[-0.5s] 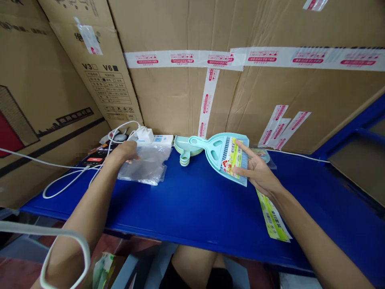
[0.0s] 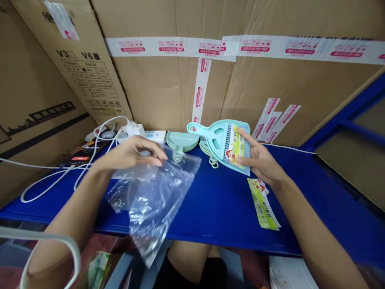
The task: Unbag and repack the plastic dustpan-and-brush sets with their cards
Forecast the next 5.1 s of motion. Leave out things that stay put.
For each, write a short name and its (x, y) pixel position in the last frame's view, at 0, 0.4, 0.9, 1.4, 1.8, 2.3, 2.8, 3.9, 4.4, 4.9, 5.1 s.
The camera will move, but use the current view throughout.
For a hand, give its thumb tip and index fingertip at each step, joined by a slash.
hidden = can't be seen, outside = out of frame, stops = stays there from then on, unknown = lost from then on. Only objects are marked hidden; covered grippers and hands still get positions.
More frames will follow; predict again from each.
blue dustpan-and-brush set with card: (226, 144) (233, 161) (223, 183) (188, 208) (202, 162) (209, 157) (210, 155) (209, 156) (259, 147) (246, 148) (245, 149)
clear plastic bag: (155, 199) (177, 228) (178, 234) (165, 225) (173, 168) (190, 162) (200, 159) (214, 160) (261, 148) (247, 148) (246, 149)
left hand: (160, 163)/(163, 161) (187, 192)/(185, 191) (194, 197)/(192, 196) (195, 195)/(194, 195) (166, 134)/(165, 138) (180, 151)/(180, 152) (179, 153)/(180, 153) (179, 149)/(181, 150) (182, 152)/(188, 150) (182, 152)/(185, 151) (176, 151)/(179, 149)
right hand: (235, 161)/(236, 129) (248, 177)/(233, 143) (247, 196)/(220, 163) (211, 219)/(187, 185) (214, 179)/(213, 144) (220, 173)/(220, 139) (232, 145)/(222, 142) (223, 158)/(226, 154) (265, 132)/(258, 133) (250, 136)/(249, 136) (247, 159)/(246, 153)

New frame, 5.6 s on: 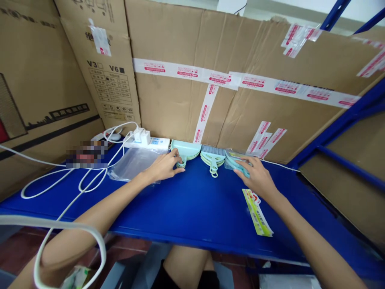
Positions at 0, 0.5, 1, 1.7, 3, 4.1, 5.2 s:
light blue dustpan: (185, 150) (185, 143) (213, 196) (182, 198) stops
pale green dustpan: hidden (189, 150) (235, 204) (228, 201) (228, 201) (229, 199) (226, 200)
left hand: (184, 169)/(181, 165) (180, 152)/(178, 156) (215, 247)/(223, 244) (173, 244)/(182, 241) (148, 186)/(155, 167) (195, 194)/(203, 183) (195, 194)/(203, 184)
right hand: (235, 170)/(233, 162) (251, 160)/(246, 159) (257, 160)/(251, 158) (229, 183)/(223, 178) (227, 183)/(222, 184) (221, 197)/(218, 181) (254, 197)/(250, 193)

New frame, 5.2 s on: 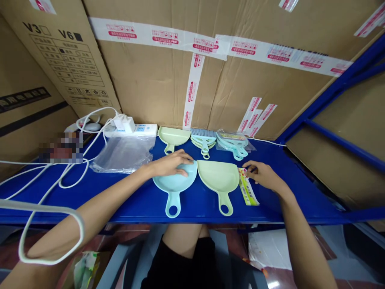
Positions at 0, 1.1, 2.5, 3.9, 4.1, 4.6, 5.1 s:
light blue hand brush: (203, 139) (203, 139) (202, 145) (176, 177) (176, 177) (175, 179) (174, 181)
left hand: (188, 176)/(195, 166) (188, 176)/(196, 167) (163, 126)/(166, 132) (168, 131)/(169, 137) (169, 131)/(169, 137) (171, 134)/(172, 140) (176, 144)/(177, 145)
right hand: (246, 173)/(241, 170) (251, 167)/(248, 164) (208, 165)/(203, 167) (175, 199)/(166, 188) (175, 201)/(165, 188) (169, 229)/(165, 194) (205, 156)/(199, 150)

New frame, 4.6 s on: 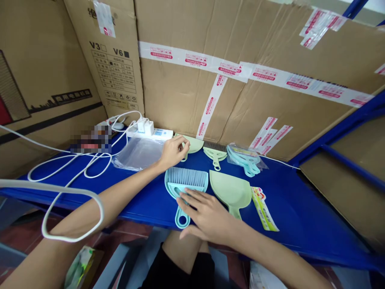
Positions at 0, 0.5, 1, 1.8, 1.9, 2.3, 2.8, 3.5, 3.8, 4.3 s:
green brush with grey bristles: (215, 153) (215, 153) (226, 143) (246, 140) (248, 145) (232, 189) (231, 191) stops
left hand: (189, 142)/(188, 148) (191, 152)/(191, 153) (190, 162)/(194, 155) (192, 162)/(195, 154) stops
right hand: (179, 235)/(178, 199) (216, 167)/(211, 161) (235, 150)/(232, 149) (286, 147)/(277, 151) (283, 160)/(276, 161) (241, 221)/(233, 219) (228, 224)/(227, 204) (239, 220)/(228, 208) (239, 217)/(227, 206) (242, 218)/(225, 206)

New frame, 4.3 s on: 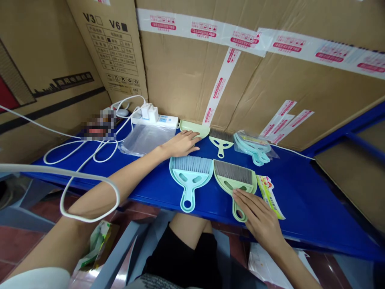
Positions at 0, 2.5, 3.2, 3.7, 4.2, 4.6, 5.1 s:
yellow-green product card: (270, 197) (270, 197) (270, 197) (274, 191) (272, 190) (277, 187) (234, 150)
yellow-green product card: hidden hidden hidden hidden (271, 197) (271, 201) (240, 164)
left hand: (199, 148)/(201, 139) (197, 139)/(195, 135) (198, 141)/(195, 138) (200, 141)/(197, 137) (201, 143)/(198, 138) (202, 143)/(199, 139) (202, 130)/(205, 135)

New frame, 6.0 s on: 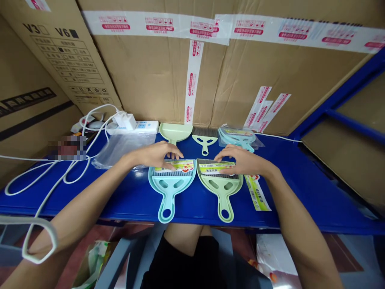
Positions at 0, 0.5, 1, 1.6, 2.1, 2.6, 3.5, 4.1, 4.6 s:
light blue dustpan: (171, 181) (171, 181) (171, 181) (171, 181) (171, 181) (171, 181) (171, 181) (170, 182) (188, 131)
light blue hand brush: (171, 181) (171, 181) (171, 181) (171, 181) (171, 181) (171, 181) (171, 181) (170, 184) (188, 132)
yellow-green product card: (174, 167) (176, 167) (175, 168) (173, 168) (173, 168) (173, 168) (173, 168) (173, 169) (191, 121)
left hand: (176, 170)/(183, 160) (174, 171)/(184, 162) (174, 171)/(185, 160) (177, 144)/(178, 146) (172, 140)/(172, 142) (167, 139)/(168, 144) (170, 138)/(165, 148) (162, 123)/(165, 141) (158, 113)/(174, 125)
right hand: (220, 171)/(216, 163) (218, 174)/(215, 167) (218, 174)/(216, 166) (221, 151)/(220, 152) (227, 141)/(229, 153) (227, 145)/(231, 158) (160, 233)/(166, 219) (172, 232)/(162, 231) (175, 169)/(176, 171)

